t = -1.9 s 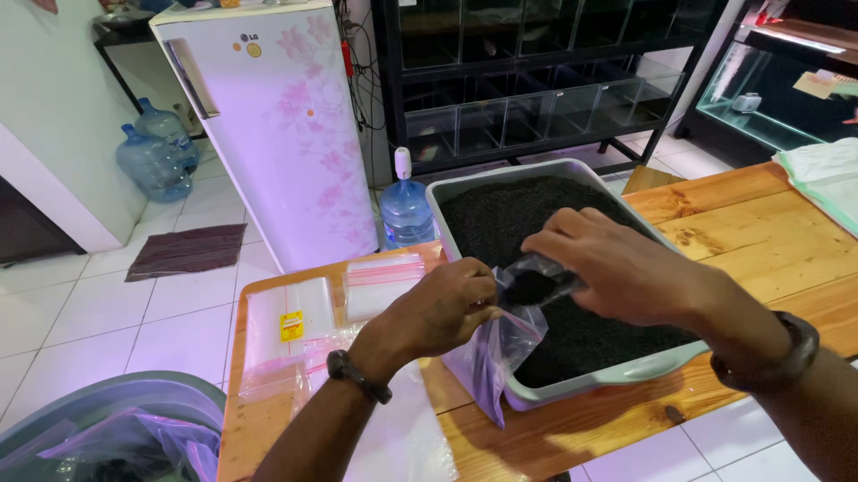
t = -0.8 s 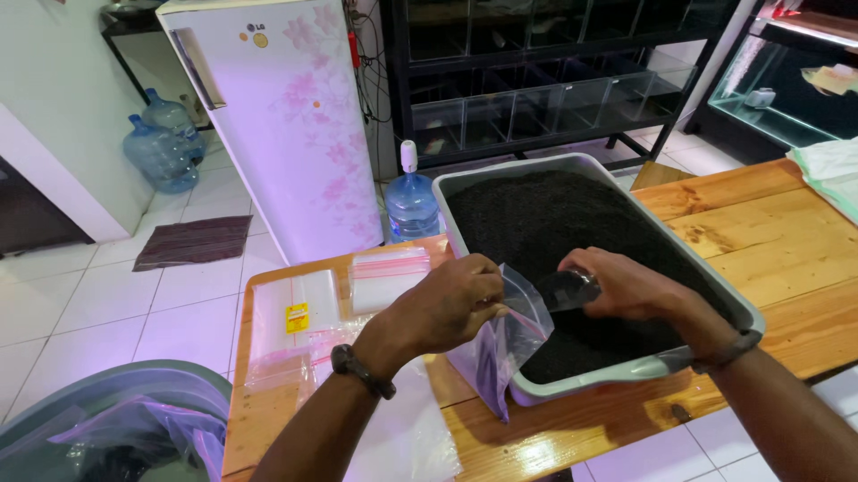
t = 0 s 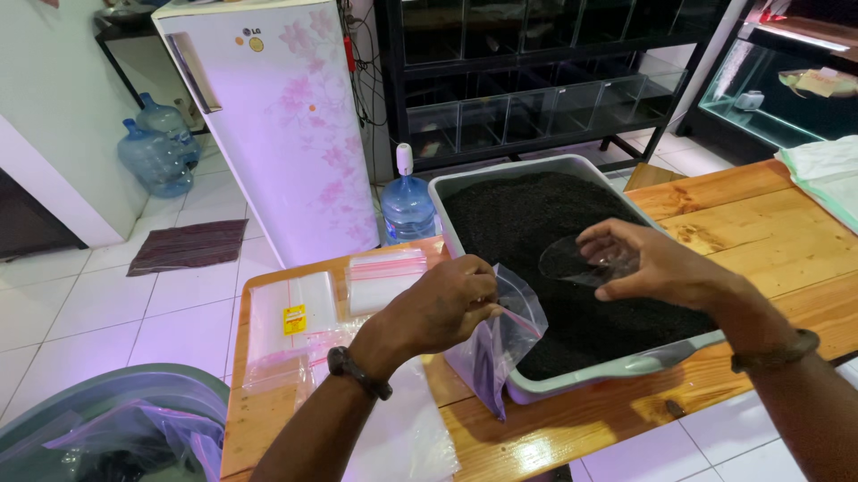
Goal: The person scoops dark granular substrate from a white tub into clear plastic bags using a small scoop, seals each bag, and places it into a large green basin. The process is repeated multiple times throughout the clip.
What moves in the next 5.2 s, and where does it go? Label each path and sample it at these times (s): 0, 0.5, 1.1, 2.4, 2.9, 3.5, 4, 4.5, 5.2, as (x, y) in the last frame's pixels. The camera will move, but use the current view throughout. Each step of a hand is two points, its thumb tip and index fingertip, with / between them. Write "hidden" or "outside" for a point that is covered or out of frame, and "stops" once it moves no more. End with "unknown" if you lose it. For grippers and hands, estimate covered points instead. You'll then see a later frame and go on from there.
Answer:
clear plastic bottle scoop: (585, 260) (528, 290) (581, 308) (584, 299) stops
clear zip bag: (496, 340) (494, 343) (495, 344) (484, 334) (396, 349) (365, 382) (375, 370) (368, 383) (370, 391)
left hand: (500, 315)/(487, 312) (496, 313)/(499, 304) (500, 314)/(485, 311) (444, 275)/(450, 274) (353, 318)/(355, 324) (331, 380)/(334, 359) (363, 430)/(349, 374) (341, 394)/(347, 364) (327, 366)/(334, 364)
right hand: (599, 299)/(580, 246) (574, 286)/(513, 261) (599, 345)/(577, 286) (545, 331)/(544, 328) (472, 307)/(466, 300) (397, 401)/(391, 346) (389, 423)/(389, 387) (401, 393)/(389, 351) (431, 328)/(414, 338)

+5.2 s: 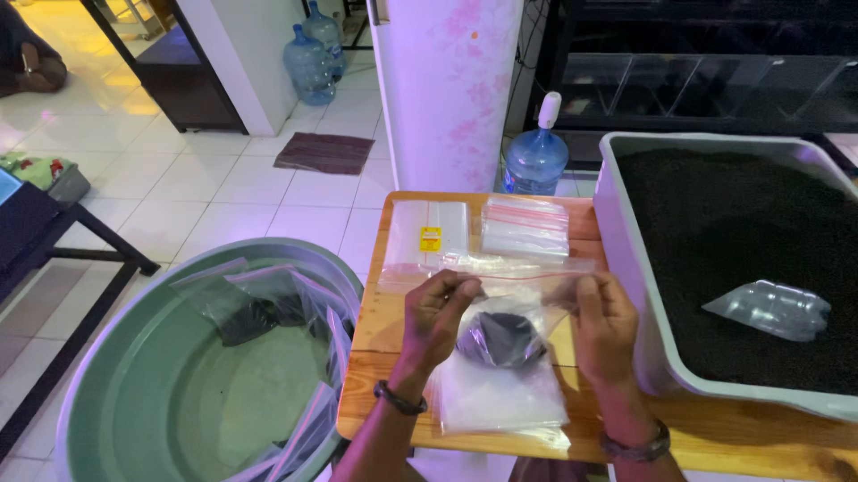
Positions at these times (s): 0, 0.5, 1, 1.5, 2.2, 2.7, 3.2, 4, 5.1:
clear zip bag: (509, 319) (509, 321) (505, 323) (506, 328) (498, 323) (509, 327) (513, 324) (503, 320) (202, 346)
left hand: (477, 282)/(483, 283) (500, 284)/(497, 277) (507, 288)/(499, 274) (514, 291)/(508, 277) (469, 281)/(457, 260) (519, 294)/(504, 253) (513, 290)/(497, 258) (475, 296)/(479, 297) (177, 358)/(174, 374)
right hand: (585, 279)/(563, 284) (567, 276)/(566, 267) (530, 287)/(523, 279) (523, 294)/(519, 284) (530, 293)/(523, 282) (537, 293)/(528, 285) (595, 299)/(598, 292) (570, 283)/(567, 277) (217, 297)/(219, 298)

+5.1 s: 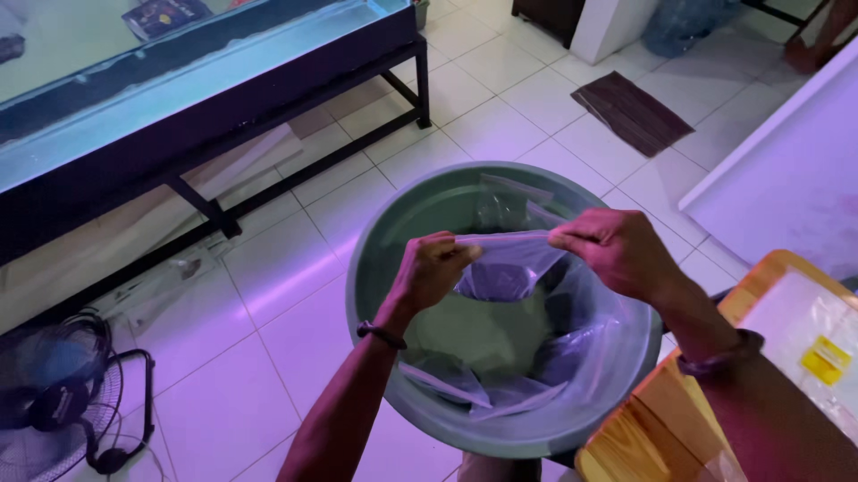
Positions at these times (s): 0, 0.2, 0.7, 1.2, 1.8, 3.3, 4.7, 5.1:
clear zip bag: (504, 265) (477, 248) (453, 237) (448, 238) (449, 228) stops
left hand: (476, 256)/(464, 266) (454, 243)/(447, 256) (432, 231)/(433, 237) (427, 226)/(428, 221) (478, 224)/(477, 219) (787, 450)/(806, 430) outside outside
right hand: (552, 237)/(550, 237) (513, 223)/(512, 226) (475, 207)/(474, 210) (470, 211)/(466, 207) (529, 235)/(527, 228) outside outside outside

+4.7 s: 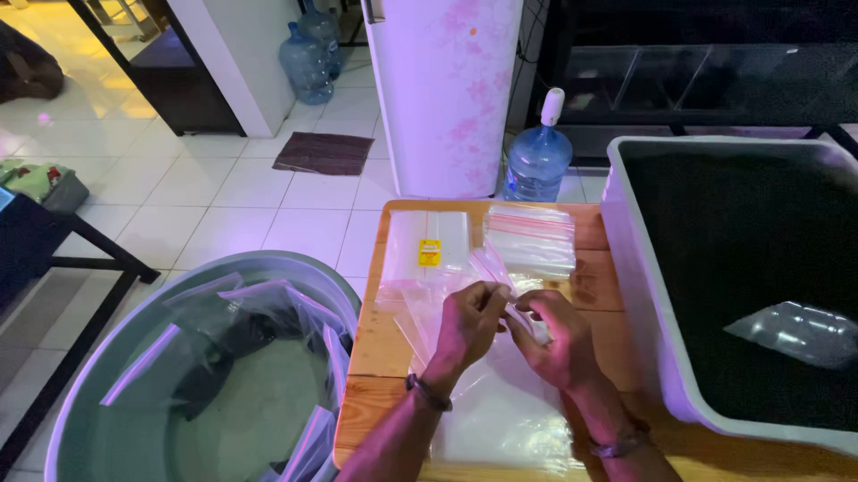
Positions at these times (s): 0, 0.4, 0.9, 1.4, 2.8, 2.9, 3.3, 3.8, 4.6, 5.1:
clear plastic bottle scoop: (796, 333) (796, 333) (796, 333) (796, 333) (796, 333) (796, 333) (796, 333) (796, 333) (783, 336) (763, 345)
clear zip bag: (493, 351) (495, 347) (491, 353) (490, 353) (482, 355) (482, 355) (503, 343) (535, 313) (648, 375) (658, 369)
left hand: (507, 292)/(512, 296) (509, 296)/(504, 304) (522, 309)/(508, 316) (519, 306)/(504, 313) (530, 322)/(517, 322) (525, 313)/(512, 326) (503, 307)/(491, 318) (557, 336)/(558, 332) (661, 342)/(636, 327) (678, 335)/(659, 318)
right hand: (506, 317)/(517, 307) (529, 300)/(545, 296) (501, 336)/(511, 315) (505, 333)/(507, 318) (521, 313)/(519, 315) (517, 315)/(517, 319) (565, 295)/(565, 289) (614, 312)/(585, 279) (803, 366)/(782, 312) (782, 388)/(758, 307)

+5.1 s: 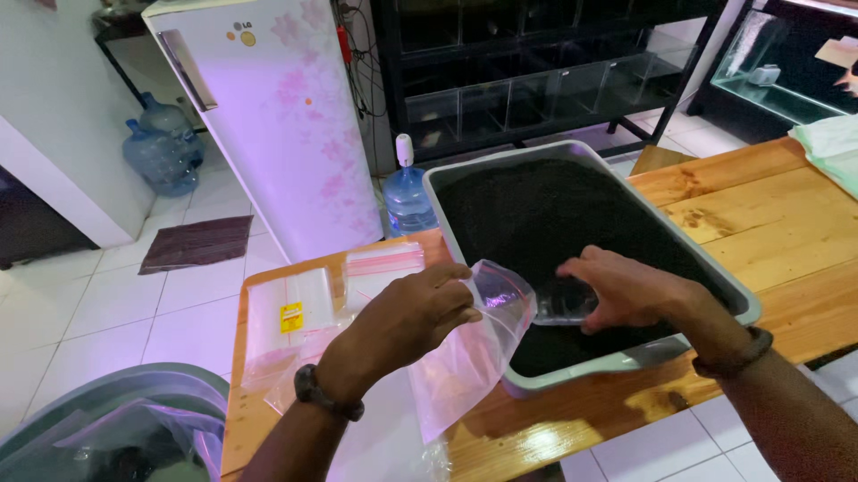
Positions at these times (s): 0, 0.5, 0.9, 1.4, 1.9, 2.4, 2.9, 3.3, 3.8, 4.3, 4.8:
clear plastic bottle scoop: (563, 303) (618, 222) (577, 246) (549, 270) (560, 239) (499, 271) (494, 272) (590, 277) (558, 292) (569, 265) (511, 279)
clear zip bag: (469, 351) (474, 334) (469, 334) (470, 331) (471, 331) (468, 338) stops
left hand: (476, 318)/(460, 309) (471, 302)/(478, 298) (470, 303)/(474, 298) (474, 298)/(487, 287) (485, 298)/(469, 296) (475, 297)/(479, 290) (472, 307)/(471, 304) (469, 317)/(455, 316) (472, 317)/(470, 314) (476, 319)/(465, 314) (472, 317)/(461, 313)
right hand: (587, 332)/(557, 274) (643, 237)/(628, 204) (598, 262)/(579, 239) (553, 296)/(536, 265) (577, 283)/(559, 232) (525, 290)/(493, 249) (529, 286)/(492, 246) (629, 298)/(588, 258) (569, 313)/(544, 281) (585, 306)/(560, 261) (552, 287)/(500, 253)

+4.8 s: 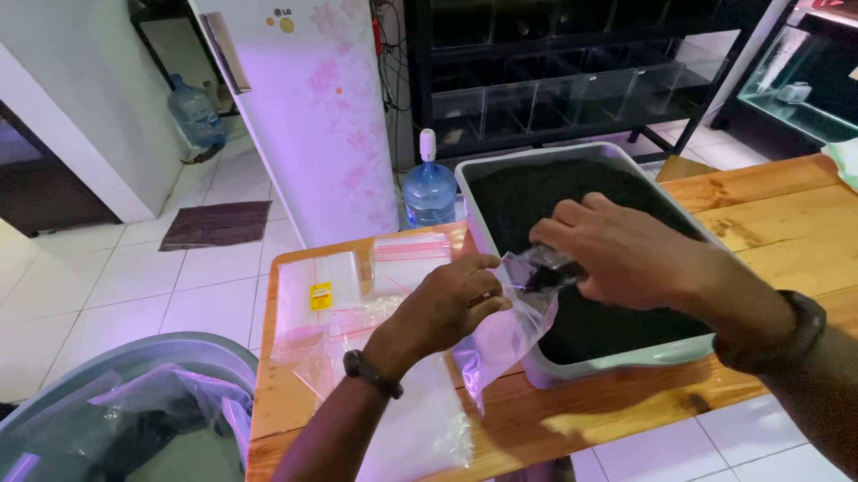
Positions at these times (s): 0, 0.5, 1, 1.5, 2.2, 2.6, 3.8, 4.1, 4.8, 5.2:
clear plastic bottle scoop: (548, 270) (578, 254) (641, 288) (575, 299) (588, 252) (534, 276) (576, 291) (600, 271) (536, 285) (588, 261)
right hand: (587, 282)/(538, 246) (618, 278)/(582, 227) (677, 304)/(644, 277) (579, 319)/(559, 295) (620, 291)/(586, 230) (572, 268)/(529, 252) (585, 316)/(564, 285) (599, 304)/(581, 262) (584, 288)/(533, 259) (629, 281)/(588, 236)

